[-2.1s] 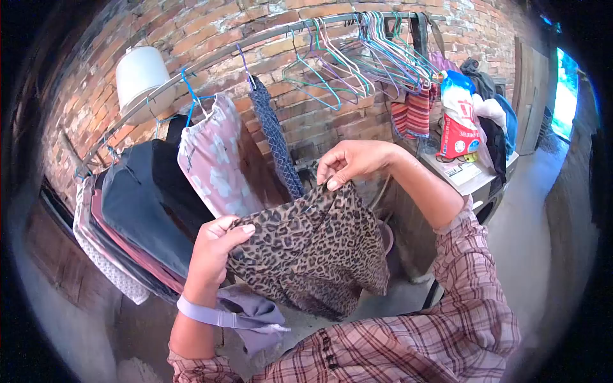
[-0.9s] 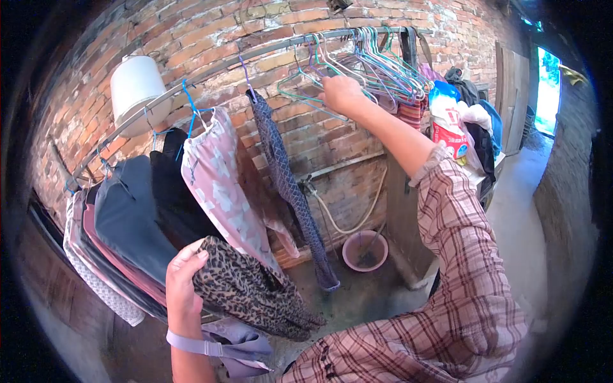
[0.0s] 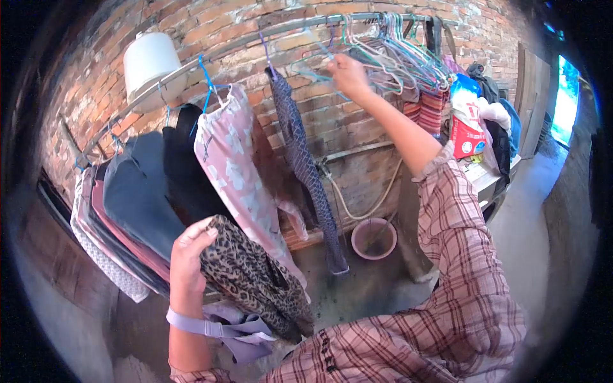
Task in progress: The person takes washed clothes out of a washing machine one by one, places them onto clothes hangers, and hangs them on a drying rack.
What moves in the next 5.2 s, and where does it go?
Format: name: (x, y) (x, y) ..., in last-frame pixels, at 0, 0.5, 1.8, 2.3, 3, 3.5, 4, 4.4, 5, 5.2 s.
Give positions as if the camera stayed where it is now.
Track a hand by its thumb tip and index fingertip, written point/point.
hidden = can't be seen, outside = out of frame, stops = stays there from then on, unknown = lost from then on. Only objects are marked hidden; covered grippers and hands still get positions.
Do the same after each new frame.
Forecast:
leopard-print shorts: (254, 278) (233, 269) (251, 290) (255, 274) (261, 284) (260, 304) (261, 329) (262, 316) (273, 297) (281, 299)
lavender lace bra: (238, 332) (217, 321) (201, 335) (206, 325) (214, 326) (208, 335) (218, 321) (219, 317) (233, 313) (235, 319)
light blue wire hanger: (321, 69) (363, 190) (239, 253) (231, 244) (223, 261) (215, 279) (195, 283) (188, 276) (204, 280) (203, 285)
left hand: (213, 234)/(217, 221) (199, 226)/(207, 217) (185, 241)/(188, 243) (183, 240)/(184, 240) (219, 258)/(212, 250) (179, 241)/(175, 235) (165, 238)/(159, 230) (177, 263)/(169, 253) (192, 293)/(202, 283) (192, 300)/(203, 296)
right hand: (328, 65)/(333, 67) (383, 192)/(390, 177) (285, 239)/(279, 238) (283, 228)/(277, 230) (247, 239)/(243, 240) (233, 259)/(233, 261) (202, 304)/(202, 296) (200, 273)/(204, 273) (212, 285)/(222, 285) (217, 284)/(228, 285)

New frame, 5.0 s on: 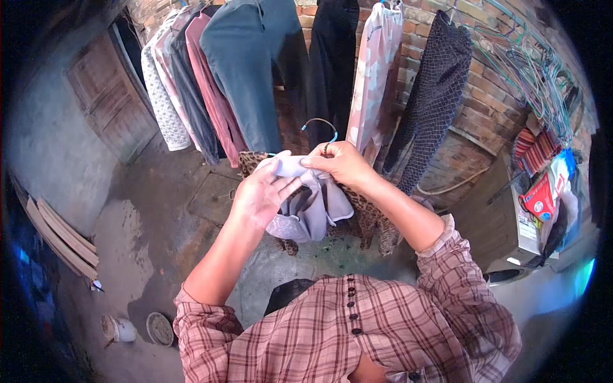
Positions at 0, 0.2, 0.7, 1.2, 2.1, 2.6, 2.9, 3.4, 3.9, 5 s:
leopard-print shorts: (362, 209) (367, 216) (352, 234) (366, 230) (289, 235) (299, 221) (290, 218) (267, 239) (267, 242) (296, 232)
lavender lace bra: (306, 203) (308, 211) (278, 191) (308, 215) (326, 232) (313, 216) (333, 215) (347, 211) (331, 195) (342, 170)
light blue wire hanger: (316, 148) (309, 153) (313, 163) (292, 179) (296, 184) (292, 174) (277, 172) (269, 196) (261, 200) (291, 185)
left hand: (277, 158)/(290, 154) (276, 164)/(292, 167) (279, 149)/(290, 136) (299, 163)/(284, 157) (287, 127)/(275, 148) (267, 114)/(262, 136) (252, 126)/(252, 146) (271, 140)/(271, 160) (261, 145)/(263, 163) (291, 172)/(285, 187)
right hand: (305, 161)/(312, 167) (310, 164)/(319, 171) (318, 175)/(312, 170) (315, 184)/(304, 178) (349, 163)/(355, 146) (331, 235)/(334, 232) (360, 223)/(357, 201) (366, 213)/(345, 182) (352, 197)/(337, 138) (359, 116)/(357, 110)

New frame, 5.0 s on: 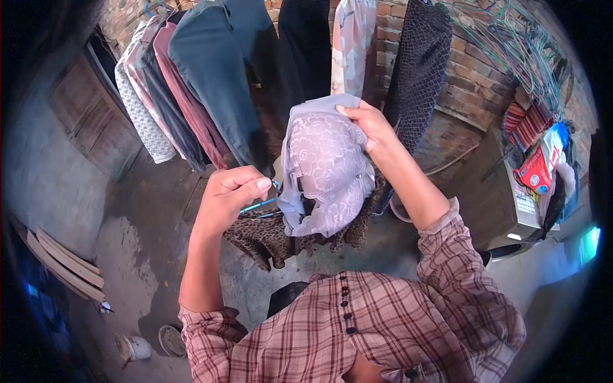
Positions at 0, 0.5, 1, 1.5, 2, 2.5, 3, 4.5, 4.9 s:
leopard-print shorts: (283, 239) (271, 242) (225, 229) (276, 215) (234, 148) (228, 80) (243, 95) stops
lavender lace bra: (326, 168) (308, 202) (285, 203) (231, 132) (195, 43) outside (236, 10) stops
light blue wire hanger: (265, 199) (243, 193) (208, 171) (172, 75) outside outside outside hidden hidden
left hand: (267, 182)/(264, 197) (226, 142)/(227, 163) (199, 103)/(201, 117) (170, 141)/(174, 141) (197, 180)/(202, 175) (220, 212)/(226, 211) (251, 212)/(258, 214) (518, 238)/(523, 230) (525, 223)/(528, 215)
right hand: (337, 109)/(335, 103) (339, 174)/(343, 179) (319, 204)/(303, 193) (239, 140)/(237, 126) (173, 49)/(180, 48) outside (213, 51)/(229, 39) (398, 368)/(397, 366) (435, 345)/(432, 345)

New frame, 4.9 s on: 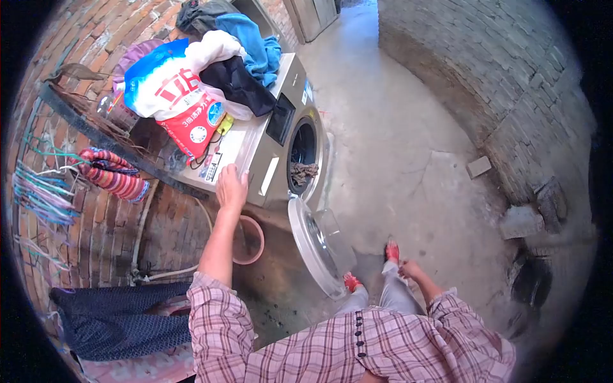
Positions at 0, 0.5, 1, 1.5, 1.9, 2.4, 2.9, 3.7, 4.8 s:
beige leaf-print garment: (304, 173) (304, 173) (307, 169) (301, 176) (350, 163) (300, 216) (218, 380) outside outside
left hand: (245, 174)/(235, 169) (246, 168)/(238, 169) (248, 170)/(236, 172) (247, 168)/(237, 170) (247, 168)/(238, 167) (320, 259)/(298, 240) outside outside outside
right hand: (400, 266)/(399, 269) (364, 216)/(364, 213) (293, 173)/(290, 170) (319, 184)/(317, 182) (362, 146)/(351, 142) (365, 194)/(333, 179) (144, 289)/(156, 275) outside outside/(230, 369)

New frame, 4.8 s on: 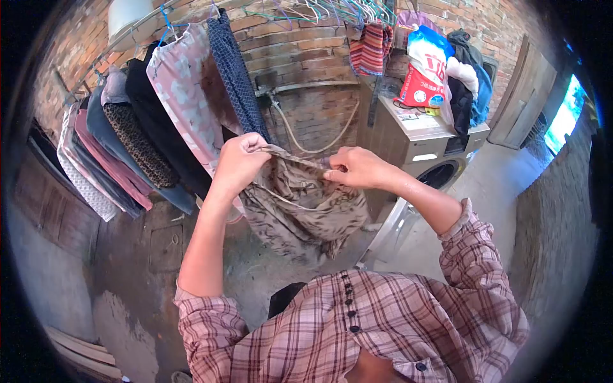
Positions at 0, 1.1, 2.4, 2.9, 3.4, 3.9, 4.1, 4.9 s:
beige leaf-print garment: (302, 209) (306, 183) (284, 165) (284, 157) (311, 141) (265, 128) (232, 134) (217, 146)
left hand: (263, 153)/(263, 155) (240, 148)/(238, 152) (217, 139)/(207, 144) (244, 144)/(225, 140) (269, 110)/(269, 113) (247, 89)/(249, 98) (241, 97)/(244, 104) (217, 118)/(221, 123)
right hand: (332, 175)/(342, 168) (335, 115)/(342, 115) (336, 83)/(348, 90) (352, 78)/(360, 85) (358, 75)/(359, 77) (310, 87)/(307, 83) (290, 28)/(293, 22) outside

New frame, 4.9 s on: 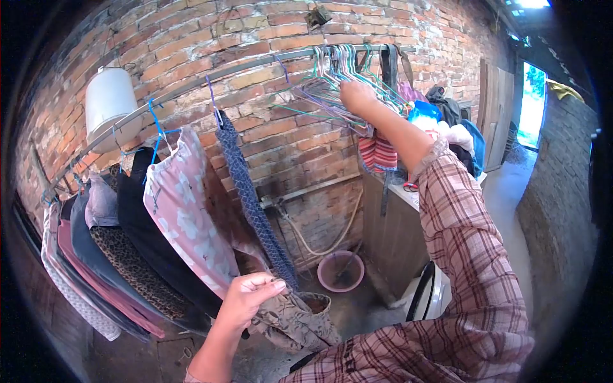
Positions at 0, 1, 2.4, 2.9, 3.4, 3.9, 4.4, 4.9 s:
beige leaf-print garment: (292, 319) (290, 325) (288, 294) (301, 295) (305, 296) (299, 287) (327, 291) (333, 284)
purple wire hanger: (308, 96) (293, 86) (351, 213) (302, 264) (318, 259) (316, 250) (333, 259) (333, 240)
left hand: (280, 286)/(283, 288) (282, 286)/(283, 288) (279, 247)/(280, 253) (286, 261)/(284, 260) (256, 246)/(253, 253) (250, 241)/(251, 246) (276, 258)/(273, 255) (265, 245)/(263, 242)
right hand: (344, 92)/(345, 91) (292, 90)/(292, 89) (399, 208)/(386, 210) (349, 263)/(332, 265) (353, 255)/(347, 254) (357, 242)/(352, 244) (352, 248)/(347, 252) (354, 218)/(348, 222)

